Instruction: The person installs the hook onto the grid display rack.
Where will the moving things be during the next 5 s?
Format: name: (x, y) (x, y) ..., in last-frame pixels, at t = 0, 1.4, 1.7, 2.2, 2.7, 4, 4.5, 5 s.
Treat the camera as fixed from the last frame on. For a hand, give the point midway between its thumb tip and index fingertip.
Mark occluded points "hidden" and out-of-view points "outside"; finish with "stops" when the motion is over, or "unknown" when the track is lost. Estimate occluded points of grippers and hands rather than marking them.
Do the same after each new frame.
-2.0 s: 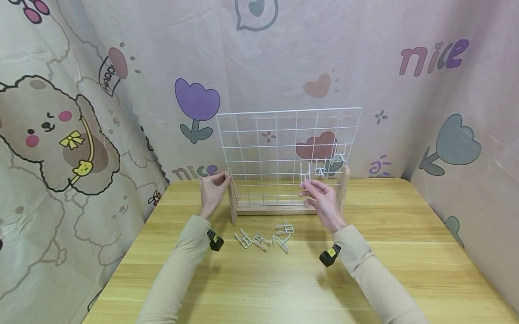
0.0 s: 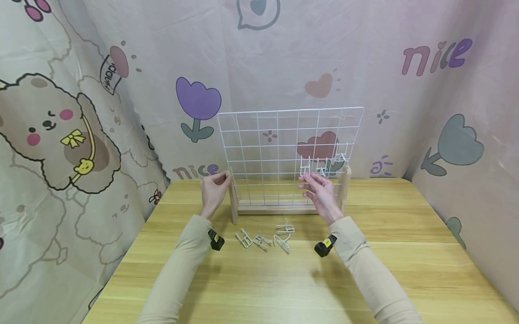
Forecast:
right hand: (300, 175) (302, 182) (302, 184) (302, 193) (301, 202) (294, 222) (291, 225) (288, 228)

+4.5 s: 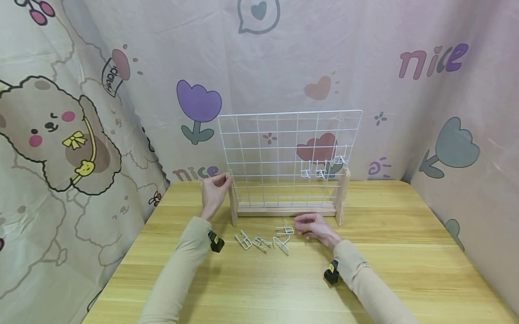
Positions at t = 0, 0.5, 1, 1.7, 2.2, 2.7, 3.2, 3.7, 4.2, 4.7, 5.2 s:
white wire hook: (285, 230) (285, 230) (285, 230) (285, 230) (285, 230) (285, 230) (285, 229) (285, 229) (288, 224) (288, 221) (288, 217)

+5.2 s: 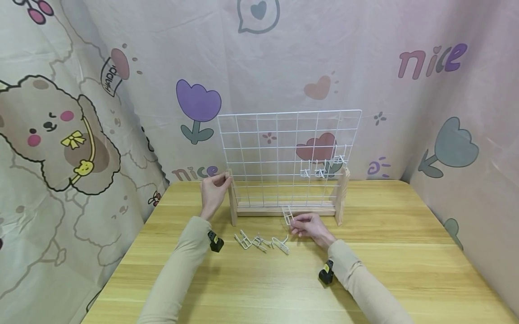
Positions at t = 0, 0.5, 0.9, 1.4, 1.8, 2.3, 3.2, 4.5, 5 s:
white wire hook: (288, 217) (288, 212) (288, 207) (288, 200) (289, 196) (289, 189) (289, 181) (289, 185) (289, 187)
right hand: (286, 226) (286, 219) (285, 215) (285, 209) (287, 203) (286, 198) (285, 189) (286, 191) (286, 194)

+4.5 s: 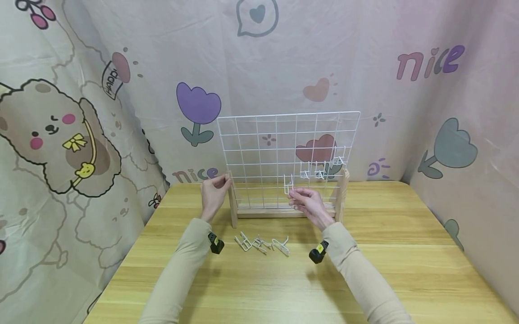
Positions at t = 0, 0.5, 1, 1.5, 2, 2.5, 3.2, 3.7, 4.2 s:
right hand: (286, 192) (286, 195) (286, 192) (284, 189) (285, 193) (286, 196) (286, 200) (288, 209) (288, 221)

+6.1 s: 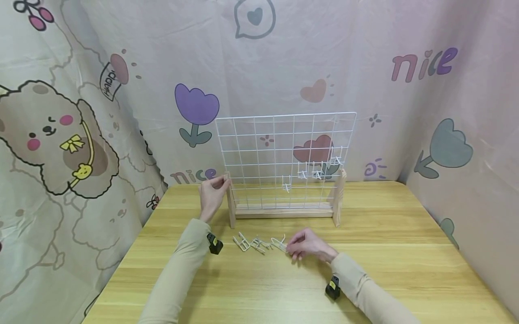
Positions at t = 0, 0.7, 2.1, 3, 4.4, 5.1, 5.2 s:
white wire hook: (279, 245) (291, 240) (292, 240) (294, 239) (295, 230) (299, 233) (299, 233)
right hand: (283, 253) (297, 246) (296, 245) (297, 245) (297, 238) stops

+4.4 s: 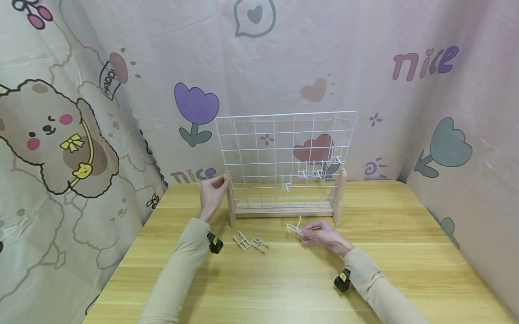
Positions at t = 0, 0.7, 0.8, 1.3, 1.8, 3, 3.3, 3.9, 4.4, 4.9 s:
white wire hook: (295, 229) (299, 233) (299, 232) (297, 225) (292, 216) (286, 194) (279, 189) (268, 187) stops
right hand: (297, 237) (300, 239) (300, 239) (297, 233) (291, 224) (284, 203) (277, 199) (266, 193) stops

